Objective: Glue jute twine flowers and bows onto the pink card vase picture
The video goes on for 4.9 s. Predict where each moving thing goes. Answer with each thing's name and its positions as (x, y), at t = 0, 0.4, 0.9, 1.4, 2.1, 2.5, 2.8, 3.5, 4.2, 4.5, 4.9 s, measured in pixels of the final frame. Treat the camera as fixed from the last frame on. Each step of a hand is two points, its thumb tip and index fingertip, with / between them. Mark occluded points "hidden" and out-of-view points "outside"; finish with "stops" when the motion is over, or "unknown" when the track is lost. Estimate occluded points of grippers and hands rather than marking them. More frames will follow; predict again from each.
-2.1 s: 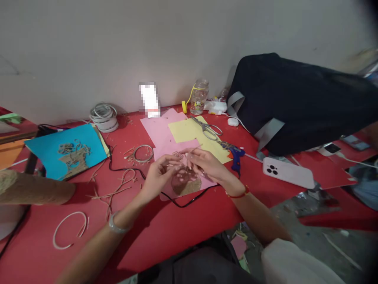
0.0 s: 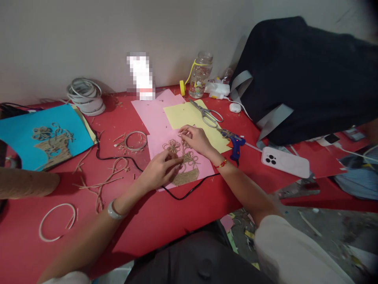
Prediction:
left hand: (179, 167)/(184, 161) (179, 167)/(184, 159) (182, 167)/(184, 155) (184, 169)/(187, 156) (178, 163)/(180, 150) (175, 165)/(181, 157) (176, 168)/(183, 156) (160, 144)/(163, 142) (161, 145)/(163, 144) stops
right hand: (180, 135)/(179, 134) (180, 136)/(179, 134) (179, 137)/(180, 138) (181, 136)/(182, 137) (181, 135)/(182, 137) (182, 135)/(181, 136) (179, 136)/(179, 137) (176, 135)/(173, 131) (175, 131)/(173, 131) (176, 132)/(171, 126) (173, 131)/(172, 131)

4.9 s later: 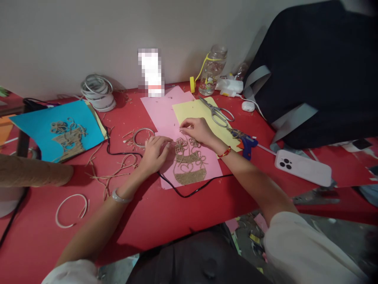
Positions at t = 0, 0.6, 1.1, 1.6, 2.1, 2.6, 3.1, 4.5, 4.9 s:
left hand: (170, 144)/(173, 143) (173, 143)/(176, 140) (178, 141)/(181, 134) stops
right hand: (182, 129)/(180, 129) (179, 129)/(178, 128) (180, 129)/(178, 129) (181, 127)/(178, 128) (185, 128)/(184, 129) (188, 129)/(188, 131) (189, 129)/(190, 134) (190, 130)/(195, 138) (190, 130)/(194, 139)

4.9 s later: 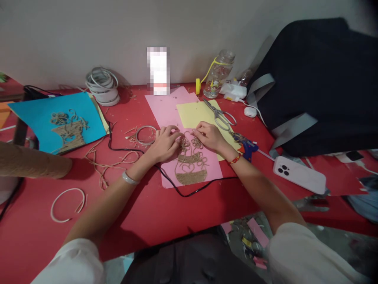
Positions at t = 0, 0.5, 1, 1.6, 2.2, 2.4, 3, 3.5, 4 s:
left hand: (181, 139)/(183, 136) (182, 142)/(185, 133) (182, 143)/(185, 134) (179, 142)/(183, 135) (181, 143)/(185, 133) (182, 144)/(185, 133) (181, 144)/(185, 134) (182, 146)/(186, 139) (181, 147)/(188, 137)
right hand: (193, 131)/(197, 140) (193, 127)/(199, 130) (190, 132)/(198, 131) (191, 133)/(199, 132) (190, 129)/(198, 130) (190, 127)/(197, 129) (192, 142)/(200, 141) (193, 143)/(201, 142) (195, 148)/(202, 146)

